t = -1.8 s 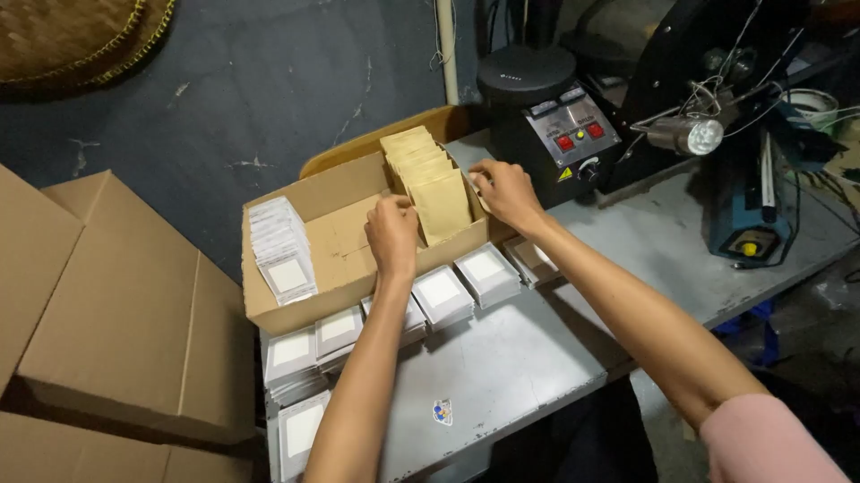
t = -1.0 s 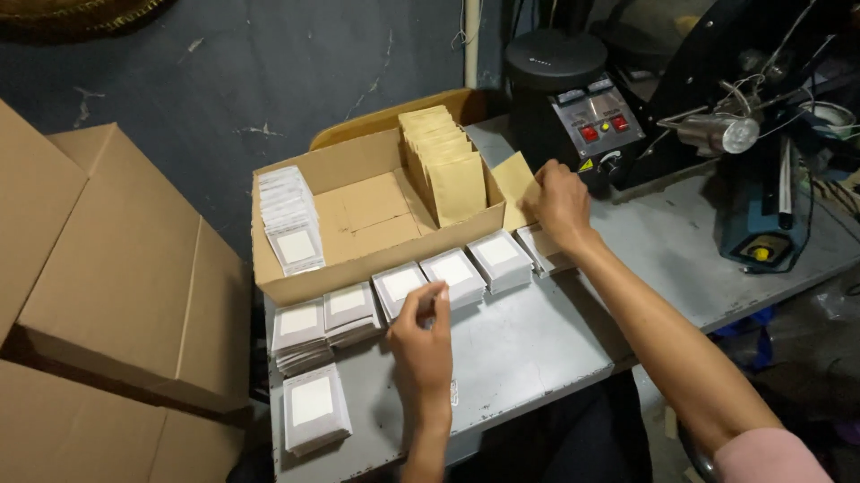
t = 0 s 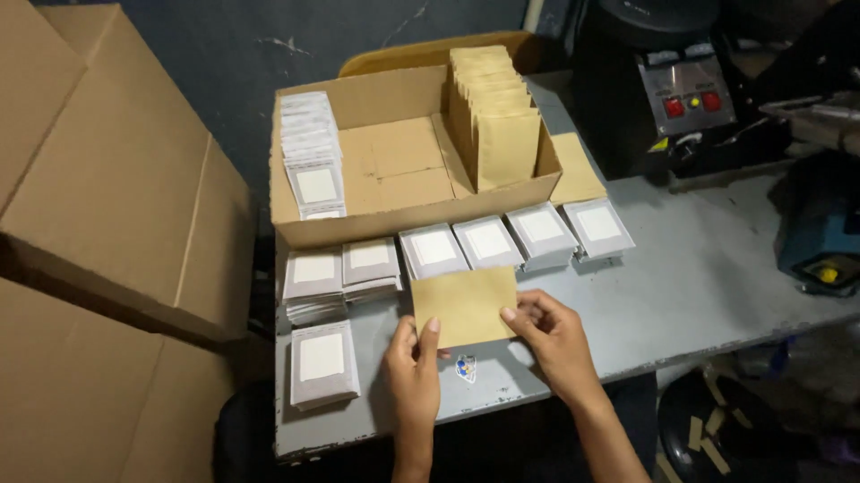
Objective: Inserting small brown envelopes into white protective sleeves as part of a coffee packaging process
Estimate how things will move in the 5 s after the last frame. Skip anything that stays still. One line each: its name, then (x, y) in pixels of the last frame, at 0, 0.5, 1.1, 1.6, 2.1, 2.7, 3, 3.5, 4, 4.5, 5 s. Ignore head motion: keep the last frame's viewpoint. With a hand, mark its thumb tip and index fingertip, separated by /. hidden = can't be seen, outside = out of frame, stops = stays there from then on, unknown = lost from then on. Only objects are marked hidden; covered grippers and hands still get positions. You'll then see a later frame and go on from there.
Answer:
small brown envelope: (465, 307) (464, 304) (466, 333) (466, 324) (471, 313) (482, 326) (488, 323) (476, 318) (463, 325) (464, 310) (462, 314)
left hand: (433, 322)/(436, 337) (425, 324)/(429, 317) (435, 334)/(432, 319) (435, 329)/(413, 306) (433, 327)/(426, 314) (457, 336)/(459, 334) (472, 349)/(456, 319) (419, 336)/(440, 326) (423, 326)/(394, 302) (420, 326)/(409, 312) (416, 325)/(409, 317)
right hand: (506, 310)/(500, 307) (509, 305)/(505, 293) (516, 312)/(503, 308) (497, 324)/(502, 285) (493, 334)/(509, 309) (498, 323)/(493, 304) (520, 311)/(530, 310) (502, 322)/(505, 324) (520, 312)/(500, 306) (510, 310)/(511, 295) (507, 316)/(525, 293)

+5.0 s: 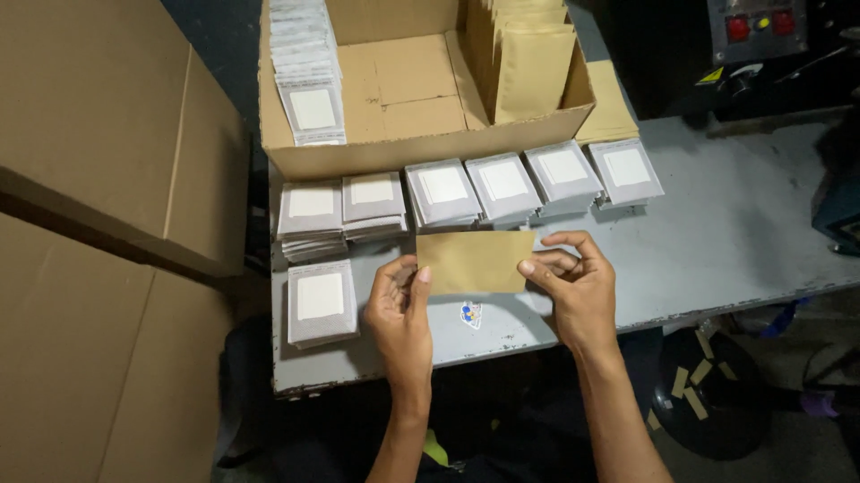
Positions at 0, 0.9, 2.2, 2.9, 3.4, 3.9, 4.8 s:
small brown envelope: (474, 262) (481, 264) (486, 274) (494, 264) (487, 278) (494, 268) (241, 332)
left hand: (424, 271)/(417, 261) (429, 274)/(426, 266) (430, 275)/(439, 270) (432, 275)/(434, 266) (426, 282)/(430, 276) (412, 325)/(380, 284) (270, 345)/(164, 313)
right hand: (523, 266)/(544, 242) (520, 262)/(523, 263) (536, 260)/(526, 268) (544, 250)/(510, 251) (543, 261)/(504, 266) (529, 300)/(521, 260) (394, 335)/(386, 327)

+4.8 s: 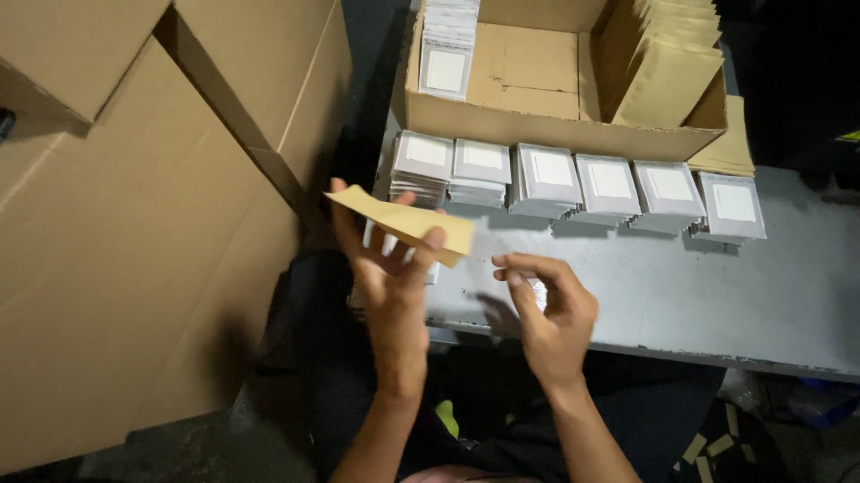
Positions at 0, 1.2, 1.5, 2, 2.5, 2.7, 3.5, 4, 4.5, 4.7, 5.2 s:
small brown envelope: (402, 221) (399, 216) (455, 213) (487, 213) (513, 225) (508, 222) (526, 236) (596, 245) (567, 240) (570, 241) (542, 237)
white coffee filter sachet: hidden (507, 249) (540, 262) (551, 261) (557, 270) (556, 269) hidden hidden hidden hidden hidden
left hand: (433, 236)/(339, 189) (425, 211)/(335, 188) (491, 206)/(387, 179) (525, 217)/(423, 180) (563, 227)/(446, 177) (556, 224)/(440, 184) (544, 238)/(474, 199) (572, 287)/(548, 281) (555, 258)/(545, 245) (543, 249)/(533, 236) (510, 238)/(514, 234)
right hand: (513, 272)/(507, 263) (511, 258)/(520, 243) (541, 265)/(554, 255) (549, 258)/(561, 250) (540, 259)/(563, 253) (539, 261)/(557, 250) (549, 271)/(572, 256) (641, 236)/(682, 233) (578, 273)/(596, 243) (580, 261)/(589, 243) (552, 274)/(562, 241)

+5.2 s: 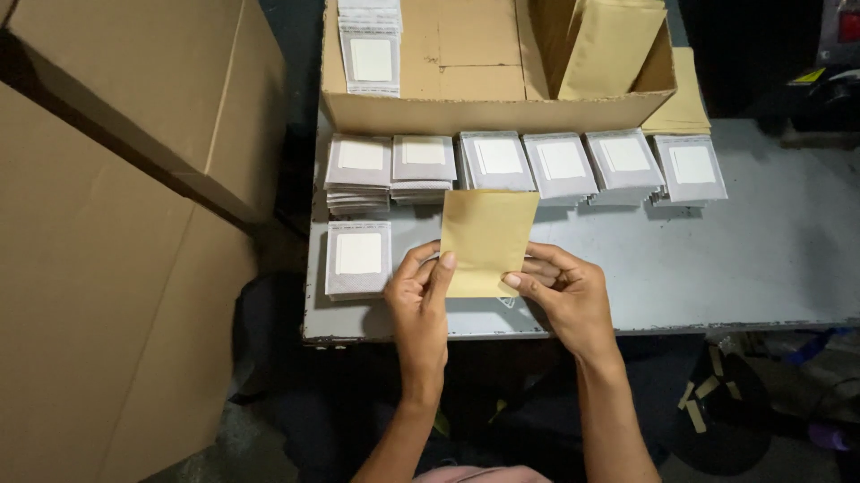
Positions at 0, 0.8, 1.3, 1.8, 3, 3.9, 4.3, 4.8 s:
small brown envelope: (486, 243) (516, 281) (536, 274) (607, 207) (626, 51) stops
left hand: (450, 252)/(455, 245) (491, 277)/(488, 265) (508, 267)/(506, 261) (587, 204)/(585, 194) (597, 31)/(598, 29) (591, 51)/(587, 37) (607, 38)/(596, 15) (603, 39)/(596, 32)
right hand: (504, 279)/(511, 241) (528, 276)/(521, 262) (581, 263)/(573, 279) (664, 198)/(677, 191) (695, 41)/(699, 23) (691, 32)/(691, 16) (722, 25)/(719, 10) (677, 119)/(732, 97)

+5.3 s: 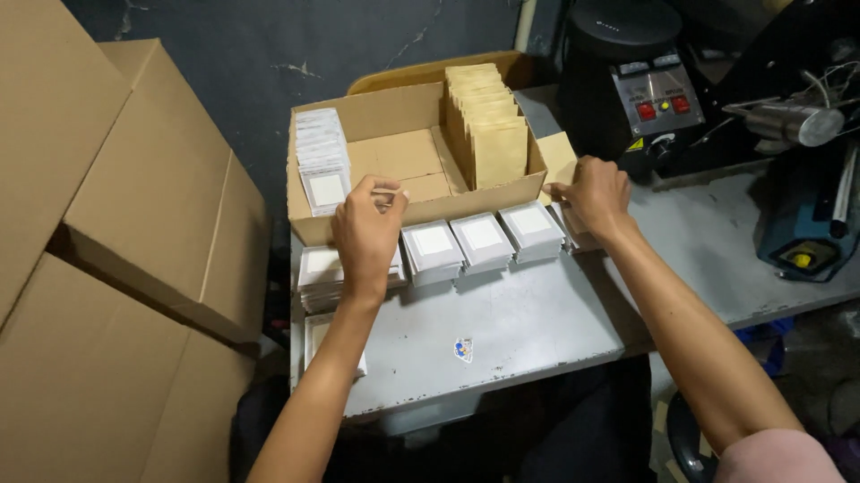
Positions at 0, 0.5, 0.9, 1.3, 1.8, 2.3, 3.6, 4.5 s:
small brown envelope: (559, 164) (560, 151) (540, 180) (464, 289) (449, 298) (459, 310) (472, 305) (449, 305)
left hand: (400, 194)/(398, 190) (404, 197)/(402, 193) (469, 221)/(456, 206) (430, 293)/(431, 301) (433, 312)/(425, 306) (406, 319)/(424, 305) (442, 316)/(438, 306) (409, 315)/(385, 290)
right hand: (551, 192)/(577, 179) (568, 168)/(581, 155) (515, 216)/(542, 181) (467, 292)/(478, 305) (462, 288)/(460, 302) (484, 293)/(479, 302) (468, 311)/(475, 296) (482, 307)/(487, 294)

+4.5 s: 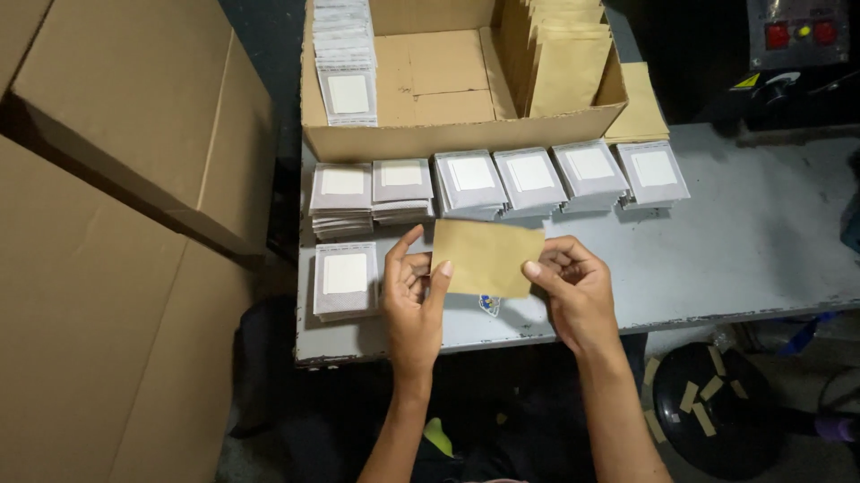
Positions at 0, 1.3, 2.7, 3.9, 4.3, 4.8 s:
small brown envelope: (488, 258) (476, 262) (516, 254) (520, 254) (511, 259) (480, 278)
left hand: (442, 266)/(415, 231) (431, 258)/(441, 261) (459, 264)/(457, 260) (470, 270)/(456, 249) (457, 266)/(458, 258) (515, 289)/(405, 246)
right hand: (526, 265)/(533, 249) (512, 271)/(522, 254) (567, 242)/(533, 239) (579, 236)/(544, 246) (542, 263)/(531, 259) (516, 320)/(492, 295)

